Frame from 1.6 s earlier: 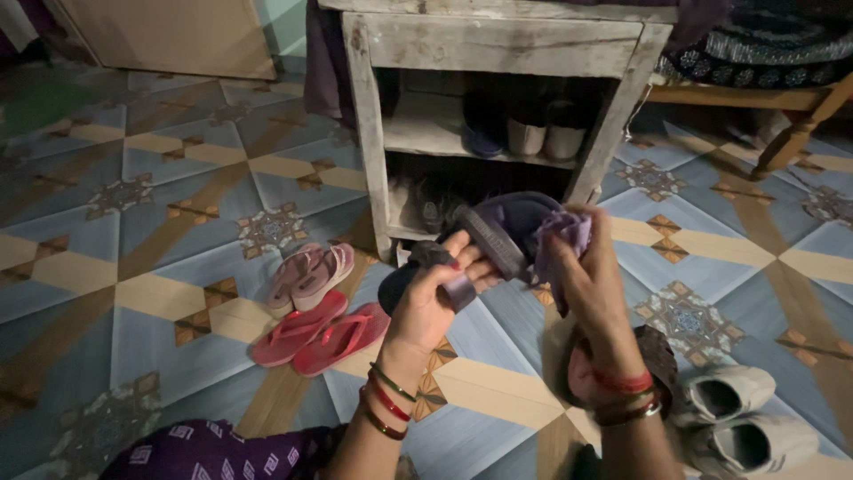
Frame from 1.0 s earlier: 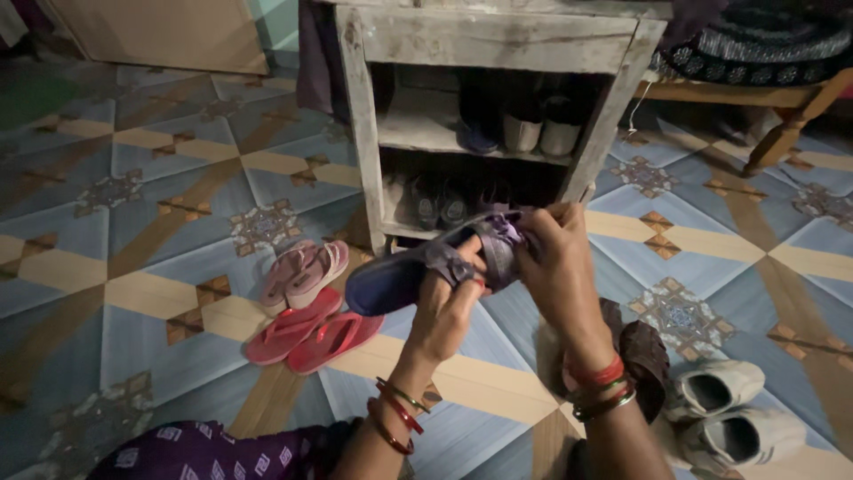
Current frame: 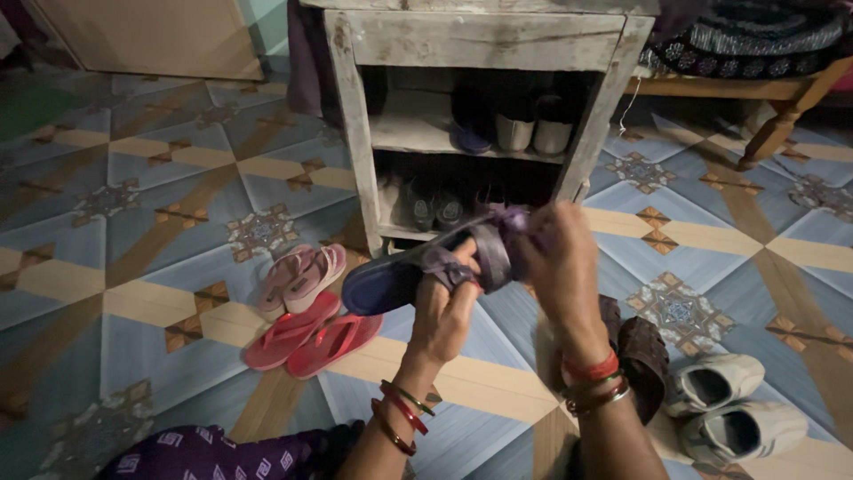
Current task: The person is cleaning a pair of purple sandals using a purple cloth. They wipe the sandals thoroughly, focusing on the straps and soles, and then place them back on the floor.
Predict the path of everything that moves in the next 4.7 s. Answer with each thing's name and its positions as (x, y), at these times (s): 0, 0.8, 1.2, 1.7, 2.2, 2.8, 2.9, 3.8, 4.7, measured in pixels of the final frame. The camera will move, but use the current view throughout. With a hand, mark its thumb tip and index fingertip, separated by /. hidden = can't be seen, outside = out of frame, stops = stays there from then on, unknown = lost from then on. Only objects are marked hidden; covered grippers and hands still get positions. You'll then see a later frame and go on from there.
purple sandal: (444, 257) (439, 259) (442, 259) (438, 257) (459, 258) (522, 246) (523, 269) (413, 240) (420, 246)
purple cloth: (517, 227) (506, 239) (511, 253) (505, 253) (498, 260) (560, 249) (558, 256) (425, 262) (418, 263)
left hand: (469, 280)/(483, 254) (435, 260)/(458, 238) (432, 262)/(447, 232) (440, 262)/(462, 242) (444, 266)/(455, 230) (481, 285)/(482, 302) (471, 275)/(469, 267) (399, 218)/(400, 228) (383, 220)/(395, 220)
right hand: (522, 234)/(541, 224) (517, 243)/(526, 235) (516, 250)/(521, 236) (512, 262)/(507, 245) (499, 266)/(501, 233) (563, 243)/(566, 236) (558, 257)/(557, 247) (436, 322)/(425, 294) (415, 323)/(405, 292)

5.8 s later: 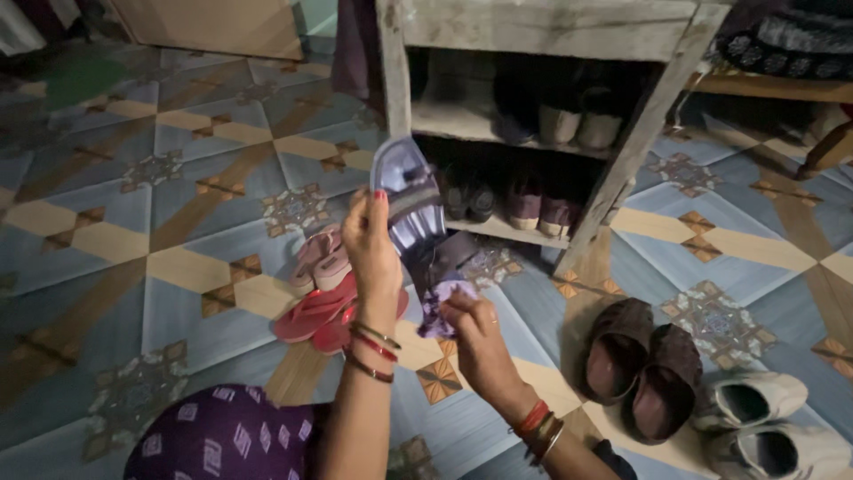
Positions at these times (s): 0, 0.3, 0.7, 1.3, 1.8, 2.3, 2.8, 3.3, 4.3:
purple sandal: (425, 229) (442, 237) (431, 236) (480, 251) (539, 224) (480, 237) (478, 264) (468, 252) (471, 260)
purple cloth: (443, 307) (474, 274) (504, 249) (525, 256) (589, 249) (514, 243) (498, 248) (493, 248) (521, 268)
left hand: (383, 192)/(392, 211) (401, 208)/(412, 212) (393, 201)/(403, 199) (449, 208)/(448, 215) (532, 256)/(521, 228) (488, 248)/(498, 243) (493, 246)/(508, 252) (456, 237)/(485, 251) (470, 227)/(479, 246)
right hand: (454, 328)/(445, 304) (466, 317)/(462, 291) (520, 280)/(513, 258) (517, 255)/(510, 257) (593, 220)/(574, 230) (505, 271)/(503, 255) (540, 240)/(538, 238) (486, 282)/(482, 266) (516, 263)/(520, 253)

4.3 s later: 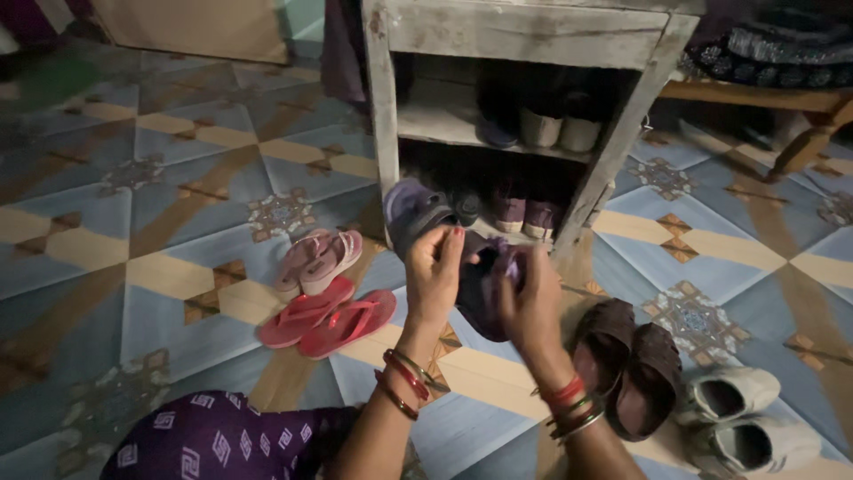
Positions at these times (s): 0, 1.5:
purple sandal: (460, 260) (487, 259)
left hand: (459, 227)/(468, 247) (467, 231)/(457, 219)
right hand: (504, 263)/(508, 254) (534, 266)/(534, 252)

